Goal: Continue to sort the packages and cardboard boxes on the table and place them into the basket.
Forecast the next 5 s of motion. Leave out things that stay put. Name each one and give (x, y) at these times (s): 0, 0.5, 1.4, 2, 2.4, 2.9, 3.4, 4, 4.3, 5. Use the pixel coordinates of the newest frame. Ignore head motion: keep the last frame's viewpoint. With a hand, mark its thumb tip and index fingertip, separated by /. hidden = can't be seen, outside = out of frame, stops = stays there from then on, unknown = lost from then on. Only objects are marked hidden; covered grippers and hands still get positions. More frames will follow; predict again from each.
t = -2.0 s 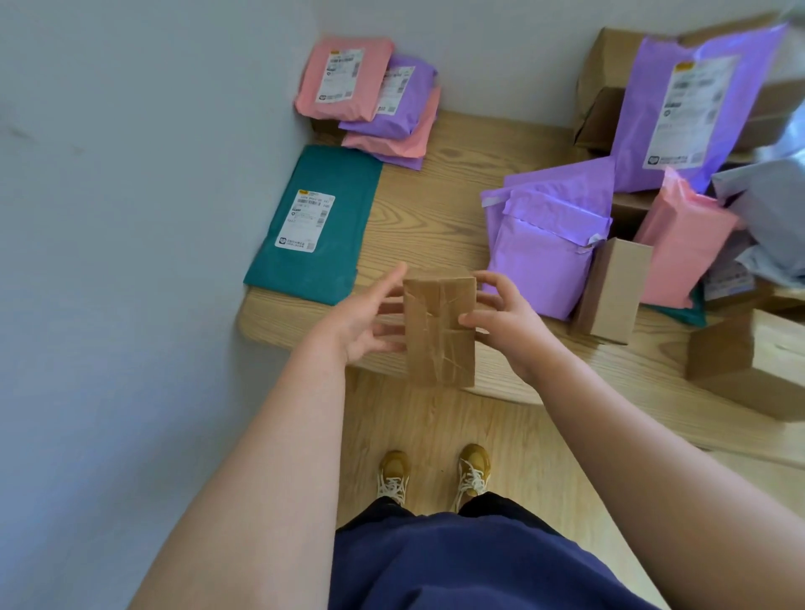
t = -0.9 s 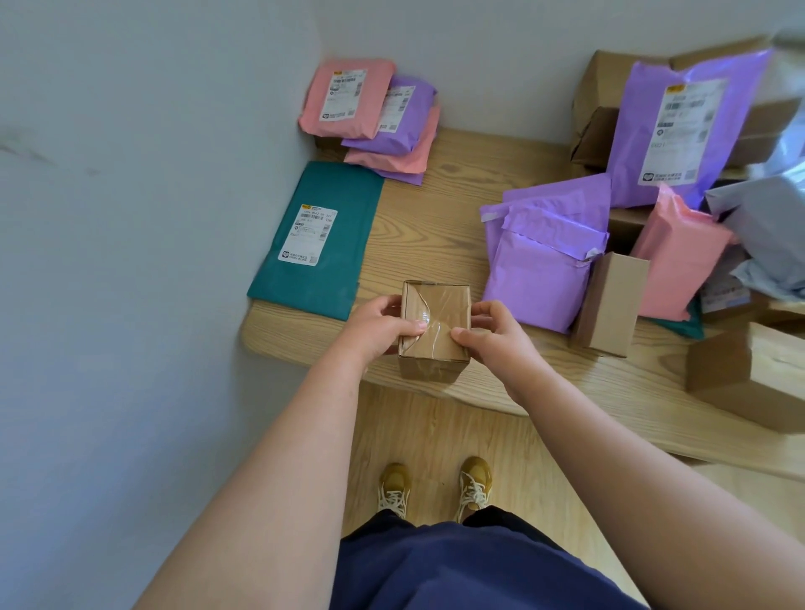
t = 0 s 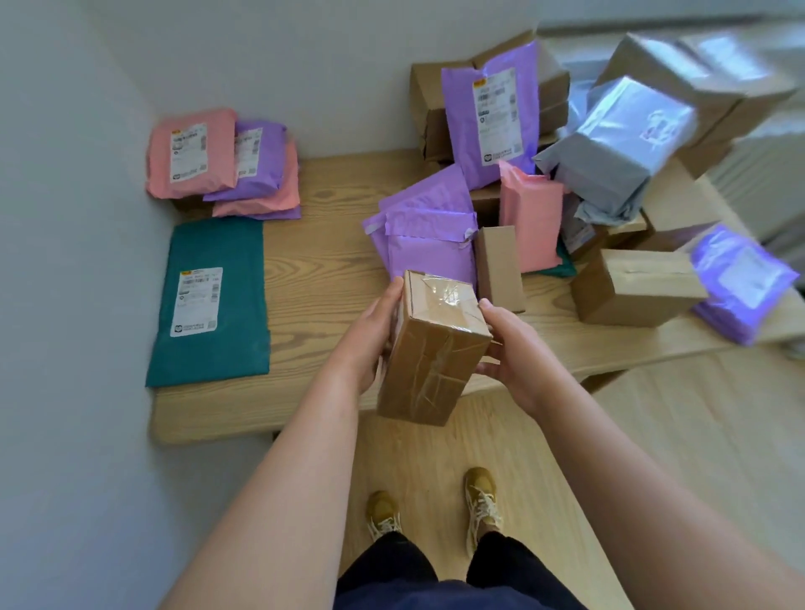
small taped cardboard box: (433, 348) (635, 350) outside outside outside outside outside outside outside outside
left hand: (402, 279)/(424, 295) (588, 264)/(582, 307) outside outside outside outside outside outside outside outside
right hand: (479, 303)/(458, 317) (714, 319)/(657, 305) outside outside outside outside outside outside outside outside

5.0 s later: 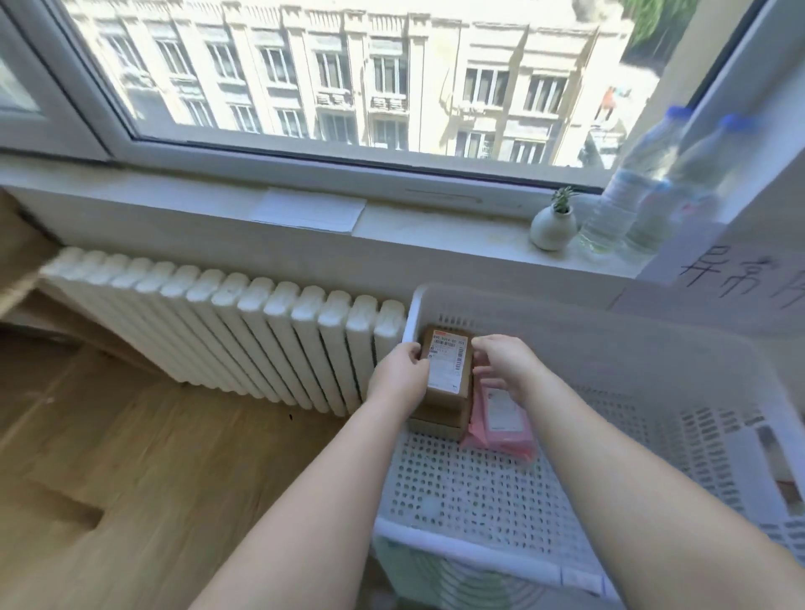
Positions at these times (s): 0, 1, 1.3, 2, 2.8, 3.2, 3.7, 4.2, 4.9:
left hand: (421, 356)/(416, 339) outside outside outside outside outside outside outside outside
right hand: (475, 341)/(469, 346) outside outside outside outside outside outside outside outside

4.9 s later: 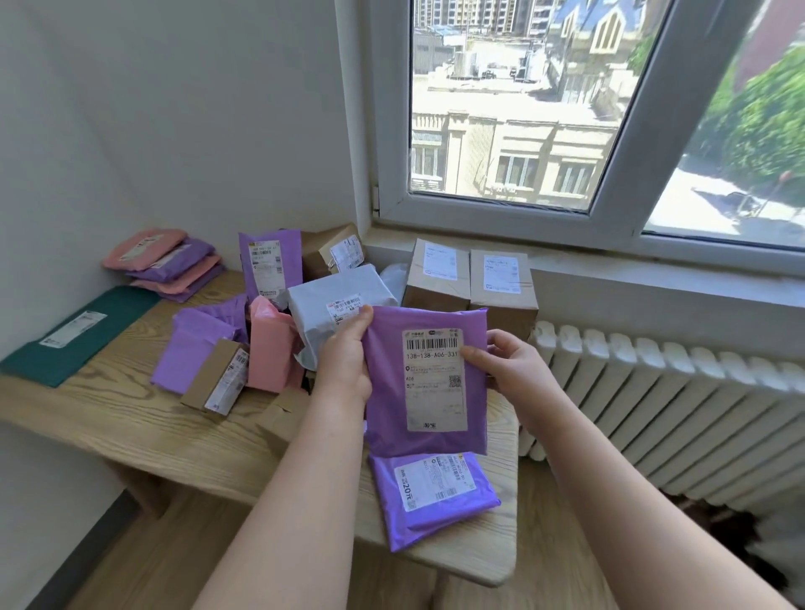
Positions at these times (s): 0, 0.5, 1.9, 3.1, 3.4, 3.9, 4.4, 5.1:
purple mailer with barcode label: (426, 380) (444, 380) (401, 287) (450, 329) (441, 351) (424, 356) (431, 372) (427, 370)
left hand: (376, 309)/(378, 311) (390, 299)/(396, 303) (391, 316)/(384, 305) (421, 311)/(413, 321) (407, 317)/(402, 327) (428, 334)/(419, 337) (439, 340)/(433, 341) (393, 331)/(394, 330)
right hand: (463, 351)/(464, 350) (498, 310)/(492, 315) (490, 322)/(481, 330) (508, 308)/(488, 338) (495, 328)/(506, 346) (471, 319)/(478, 311) (478, 313)/(480, 322) (493, 349)/(485, 321)

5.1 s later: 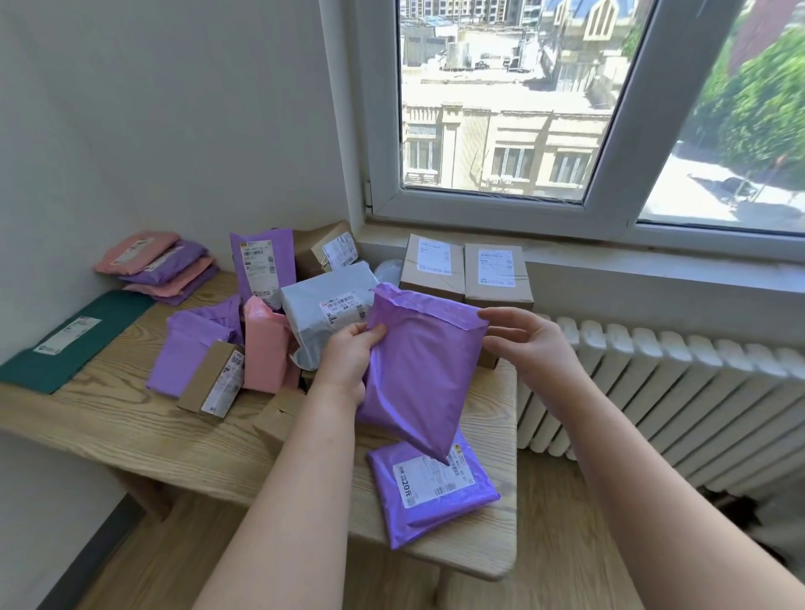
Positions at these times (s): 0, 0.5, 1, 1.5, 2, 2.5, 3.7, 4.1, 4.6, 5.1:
purple mailer with barcode label: (421, 367) (433, 375) (418, 353) (389, 336) (168, 369) (78, 366) (106, 257) (124, 242) stops
left hand: (386, 329)/(387, 328) (397, 343)/(394, 344) (374, 332)/(378, 331) (322, 357)/(311, 355) (112, 387)/(121, 377) outside (70, 266)/(78, 267) (85, 249)/(97, 251) (89, 252)/(94, 253) (150, 245)/(145, 240)
right hand: (486, 344)/(478, 317) (499, 317)/(496, 320) (486, 323)/(488, 319) (419, 356)/(421, 338) (175, 412)/(166, 391) (112, 360)/(147, 332) (100, 258)/(119, 245) (132, 253)/(144, 242) (141, 249)/(152, 244) (192, 253)/(188, 246)

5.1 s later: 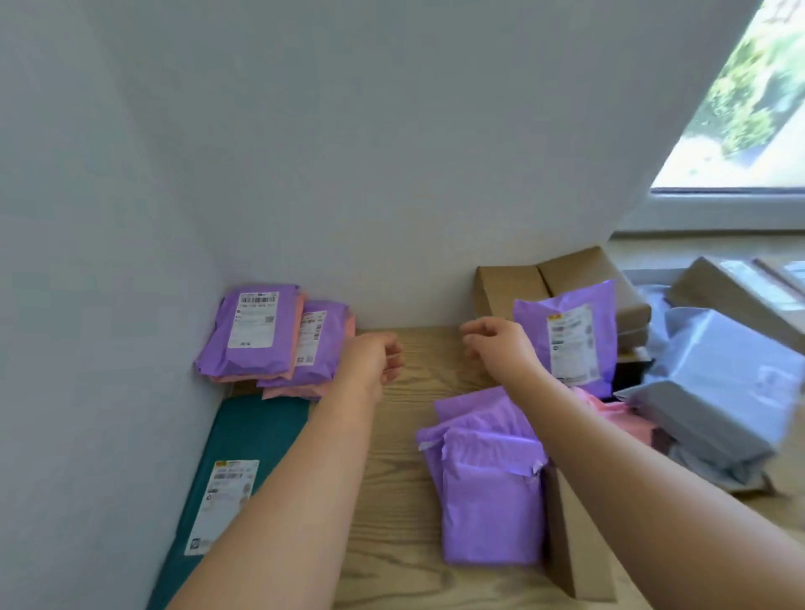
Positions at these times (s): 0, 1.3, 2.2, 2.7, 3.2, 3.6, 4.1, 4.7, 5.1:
purple mailer with yellow-marked label: (570, 341) (579, 309) (472, 353) (509, 338) (496, 370) (501, 375) (506, 402) (509, 418) (513, 399)
left hand: (389, 342)/(394, 338) (541, 291)/(540, 298) (396, 296)/(406, 298) (464, 359)/(471, 359) (443, 345)/(411, 335) (444, 351)/(448, 335) (521, 386)/(496, 380) (513, 392)/(492, 390) (489, 384)/(485, 375)
right hand: (472, 342)/(460, 333) (638, 295)/(641, 301) (546, 358)/(525, 372) (574, 363)/(561, 363) (572, 423)/(537, 375) (546, 406)/(533, 395) (573, 379)/(556, 371) (618, 345)/(615, 345) (629, 334)/(618, 336)

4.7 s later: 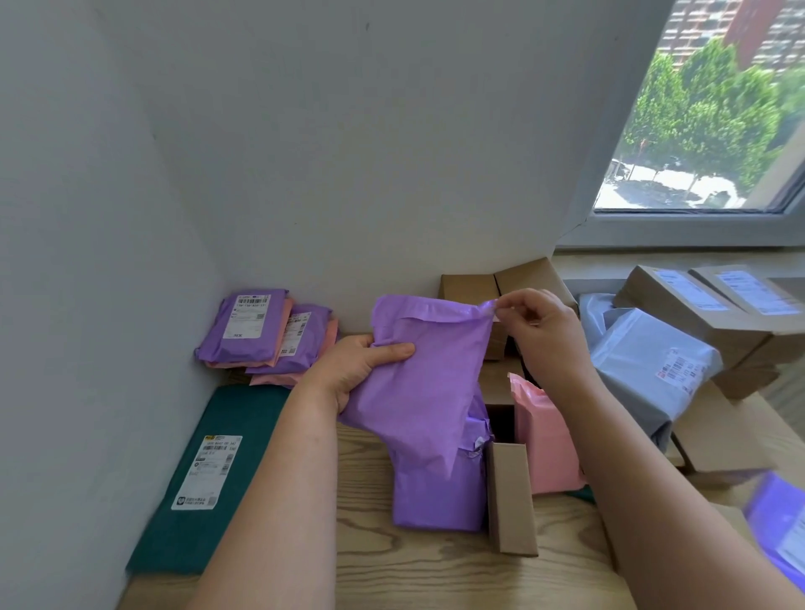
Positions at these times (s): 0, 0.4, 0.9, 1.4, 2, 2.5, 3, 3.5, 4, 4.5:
purple mailer with yellow-marked label: (424, 375) (432, 363) (421, 374) (421, 378) (415, 357) (404, 329) (431, 343) (353, 359) (249, 316) (236, 315)
left hand: (419, 348)/(411, 352) (406, 345)/(404, 339) (422, 359)/(427, 329) (426, 359)/(442, 331) (384, 332)/(387, 330) (346, 329)/(363, 338) (388, 323)/(385, 330) (325, 374)/(326, 363) (206, 335)/(195, 322) (214, 367)/(222, 335)
right hand: (502, 313)/(494, 310) (517, 308)/(507, 309) (441, 332)/(439, 319) (453, 319)/(457, 326) (499, 337)/(467, 299) (452, 334)/(447, 340) (467, 333)/(457, 336) (374, 376)/(379, 355) (269, 329)/(288, 307) (260, 322)/(260, 322)

